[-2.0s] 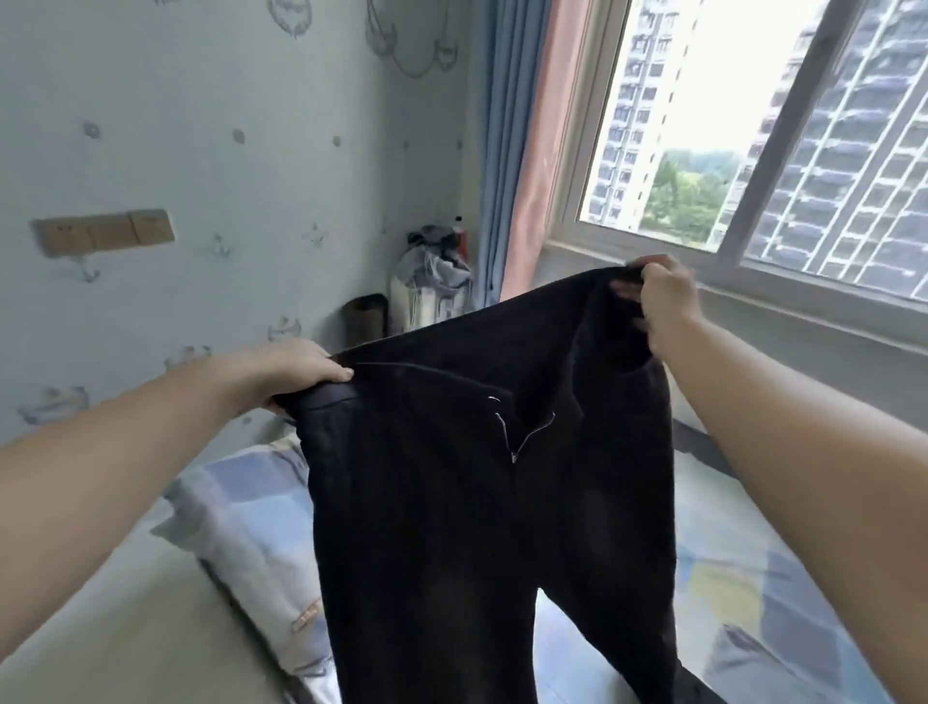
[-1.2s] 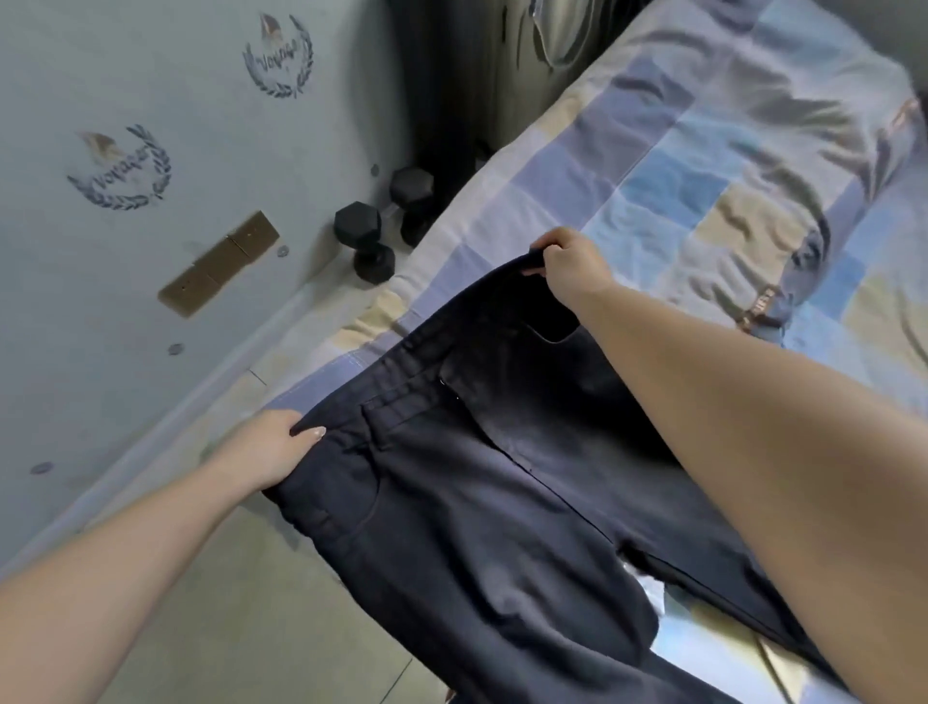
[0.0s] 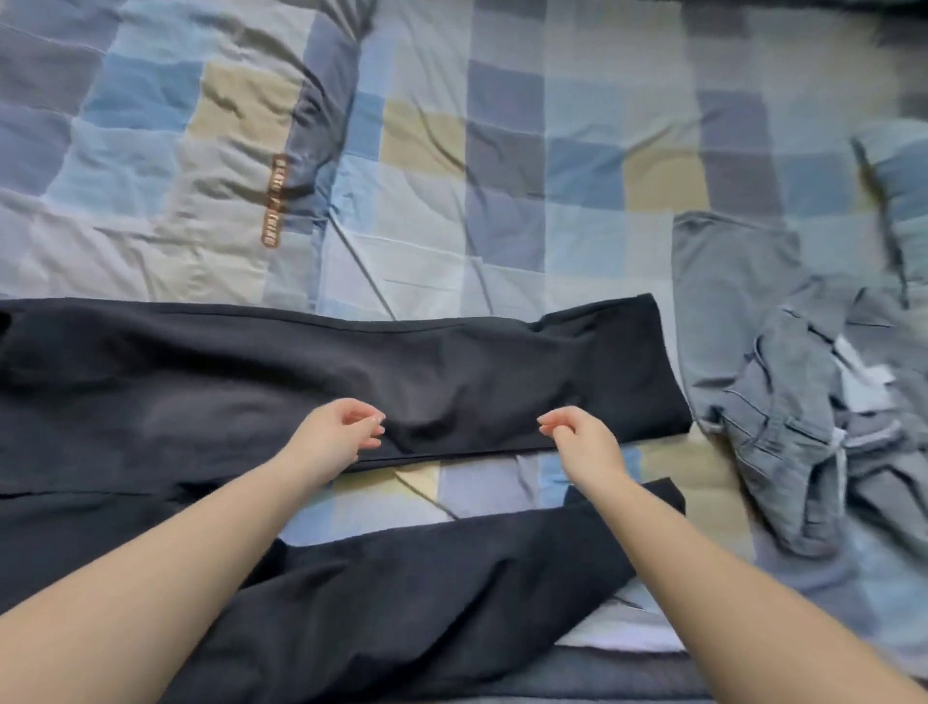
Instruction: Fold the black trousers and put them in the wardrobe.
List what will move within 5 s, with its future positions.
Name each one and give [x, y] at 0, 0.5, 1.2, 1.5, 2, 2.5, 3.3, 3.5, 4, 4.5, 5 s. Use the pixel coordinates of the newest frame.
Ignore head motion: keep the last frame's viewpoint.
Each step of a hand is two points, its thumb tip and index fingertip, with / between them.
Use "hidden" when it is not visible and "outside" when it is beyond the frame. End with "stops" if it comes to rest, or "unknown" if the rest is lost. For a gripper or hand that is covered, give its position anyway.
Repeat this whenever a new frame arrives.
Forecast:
black trousers: [246, 421] [246, 421] [454, 348] [422, 389] [444, 505] [464, 543] [345, 513] [345, 513] [345, 513] [303, 488] [274, 507]
left hand: [376, 416]/[385, 418] [601, 354]/[599, 345] [649, 352]/[657, 339] [673, 510]/[669, 488] [675, 462]/[668, 462] [691, 471]/[683, 464] [455, 497]/[456, 485] [298, 555]/[302, 536] outside outside/[8, 690] outside
right hand: [561, 431]/[536, 422] [686, 426]/[692, 406] [689, 445]/[699, 426] [664, 509]/[672, 487] [682, 543]/[685, 547] [711, 584]/[708, 598] [559, 596]/[556, 589] [427, 634]/[421, 631] outside outside/[124, 699] [40, 674]/[68, 668]

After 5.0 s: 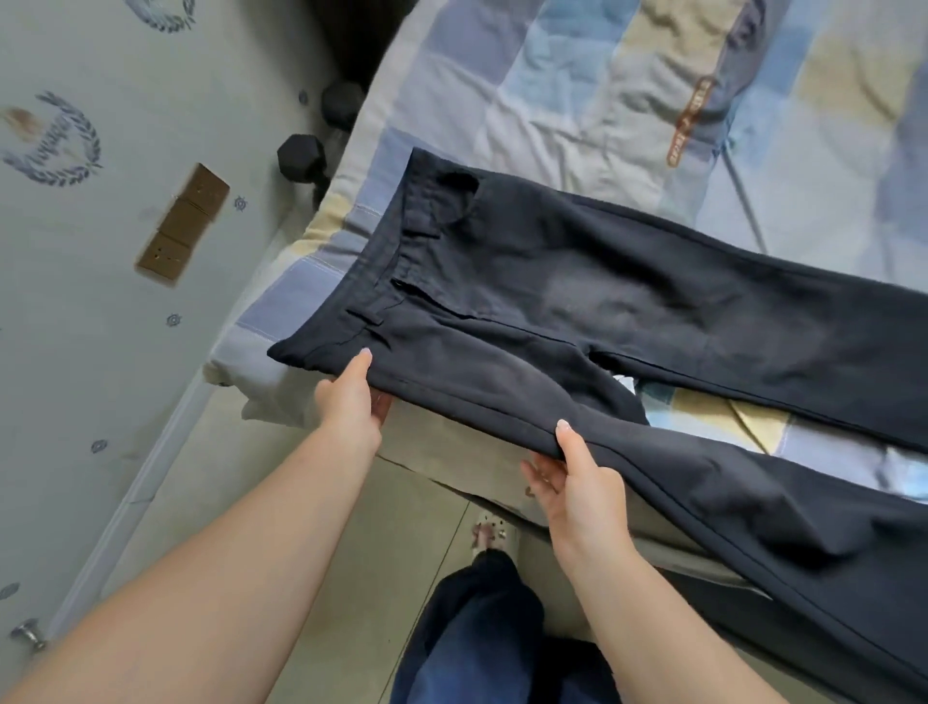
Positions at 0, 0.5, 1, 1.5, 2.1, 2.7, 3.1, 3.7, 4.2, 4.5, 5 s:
black trousers: [609, 392] [587, 301] [569, 275] [670, 274] [785, 342] [883, 397] outside outside [914, 362] [842, 344] [749, 315]
left hand: [368, 347]/[359, 358] [438, 165]/[437, 166] [473, 170]/[464, 172] [625, 228]/[626, 219] [873, 561]/[824, 539] outside outside outside outside [902, 444]/[917, 433] [687, 374]/[700, 369]
right hand: [554, 425]/[545, 433] [645, 208]/[636, 212] [601, 194]/[607, 190] [739, 273]/[729, 256] outside outside outside outside outside outside [740, 382]/[741, 384]

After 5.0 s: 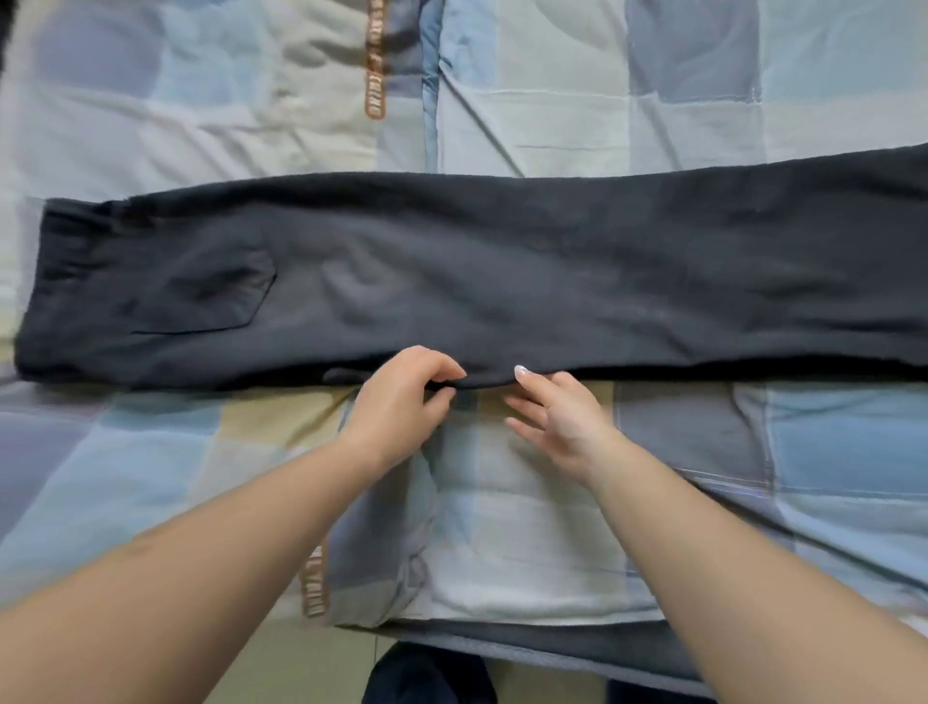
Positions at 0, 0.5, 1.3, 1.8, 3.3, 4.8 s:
black trousers: [493, 283] [379, 278] [375, 304] [408, 282] [616, 286] [767, 281]
left hand: [444, 387]/[458, 375] [264, 388]/[265, 383] [248, 401]/[239, 405] [150, 362]/[167, 369] [764, 396]/[873, 299] [643, 433]/[645, 451]
right hand: [514, 370]/[518, 372] [315, 344]/[337, 378] [327, 447]/[338, 483] [215, 283]/[252, 255] [749, 170]/[756, 145] [763, 426]/[755, 432]

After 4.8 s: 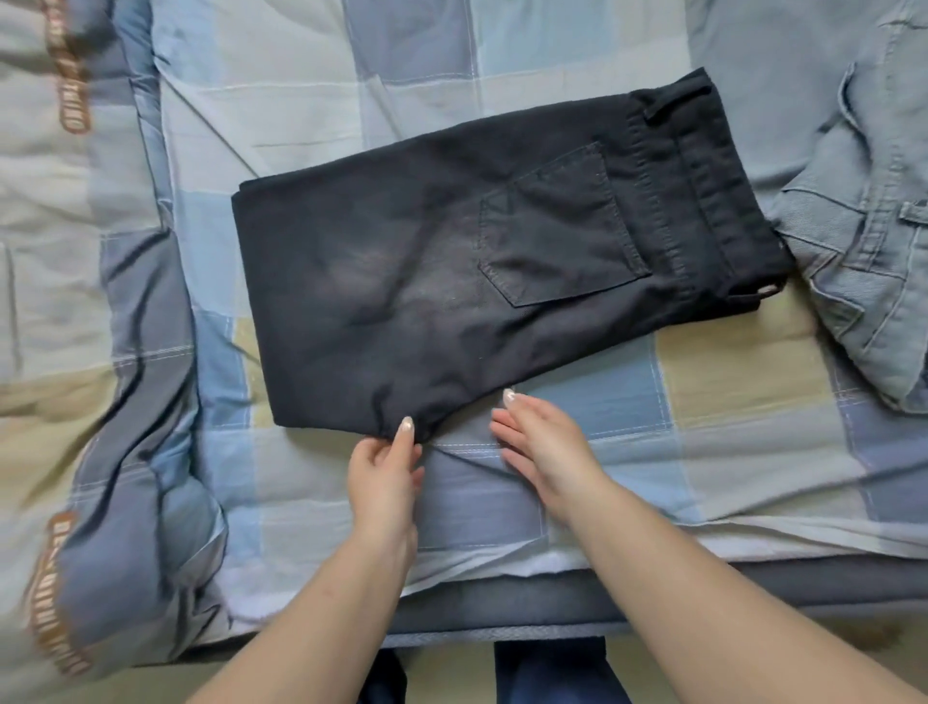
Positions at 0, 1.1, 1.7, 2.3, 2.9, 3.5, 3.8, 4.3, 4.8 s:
black trousers: [486, 261] [464, 273] [558, 222] [681, 244] [638, 227] [635, 384] [677, 387] stops
left hand: [405, 422]/[404, 439] [275, 337]/[291, 334] [538, 151]/[551, 96] [730, 191]/[678, 154] [568, 287]/[556, 301] [749, 565]/[753, 567] [648, 399]/[668, 347] [598, 388]/[588, 316] [611, 360]/[571, 271]
right hand: [501, 397]/[498, 403] [477, 277]/[495, 236] [573, 251]/[571, 222] [812, 277]/[745, 269] [695, 275]/[662, 307] [766, 381]/[780, 366] [677, 372]/[666, 317] [690, 387]/[743, 333] [742, 384]/[819, 349]

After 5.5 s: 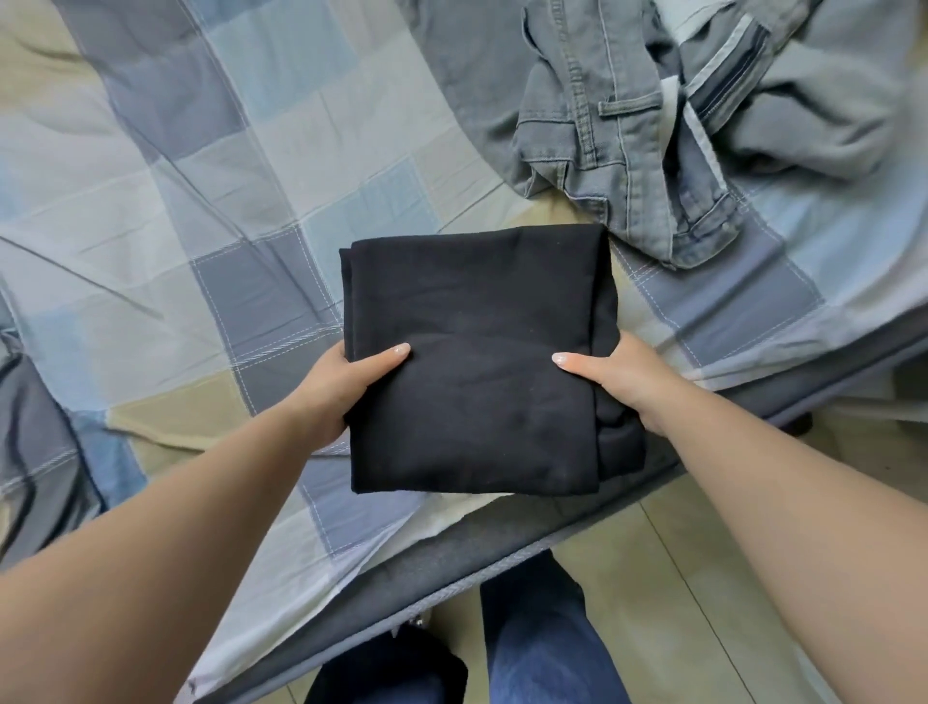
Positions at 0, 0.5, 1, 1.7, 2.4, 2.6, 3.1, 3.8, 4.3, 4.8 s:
right hand: [554, 356]/[562, 332] outside unknown

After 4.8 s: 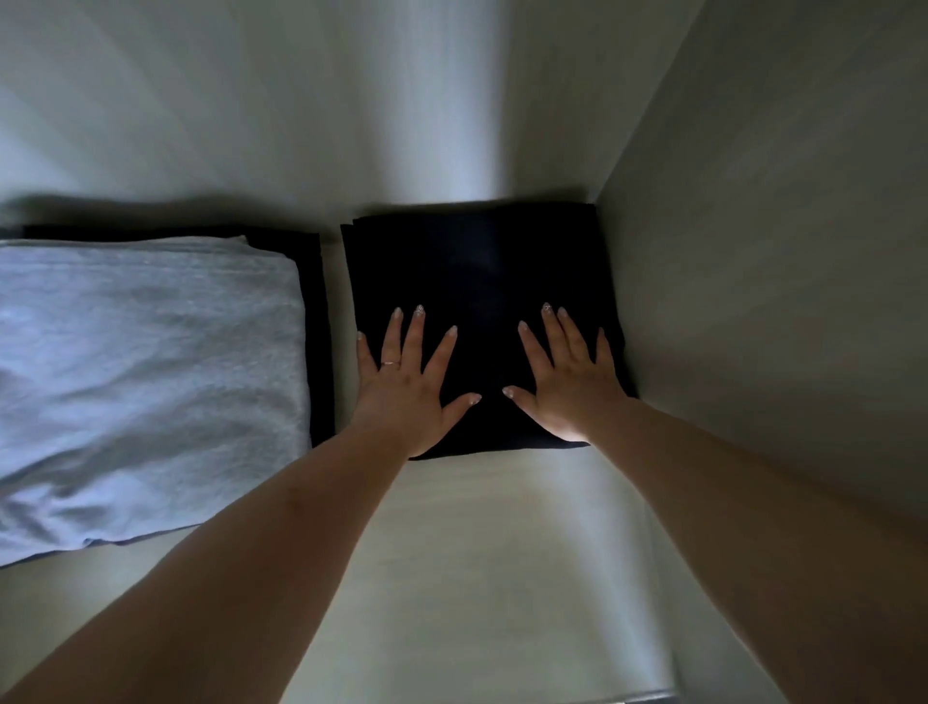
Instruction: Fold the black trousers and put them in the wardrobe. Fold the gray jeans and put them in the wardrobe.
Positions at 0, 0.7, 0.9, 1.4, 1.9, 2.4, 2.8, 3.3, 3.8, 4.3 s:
black trousers: [481, 327] [501, 328] [501, 328] [501, 328] hidden hidden hidden hidden hidden hidden
left hand: [476, 389]/[448, 320] [447, 446]/[436, 420] [361, 599]/[371, 572] unknown
right hand: [505, 385]/[525, 320] [502, 403]/[486, 394] [436, 530]/[405, 527] unknown

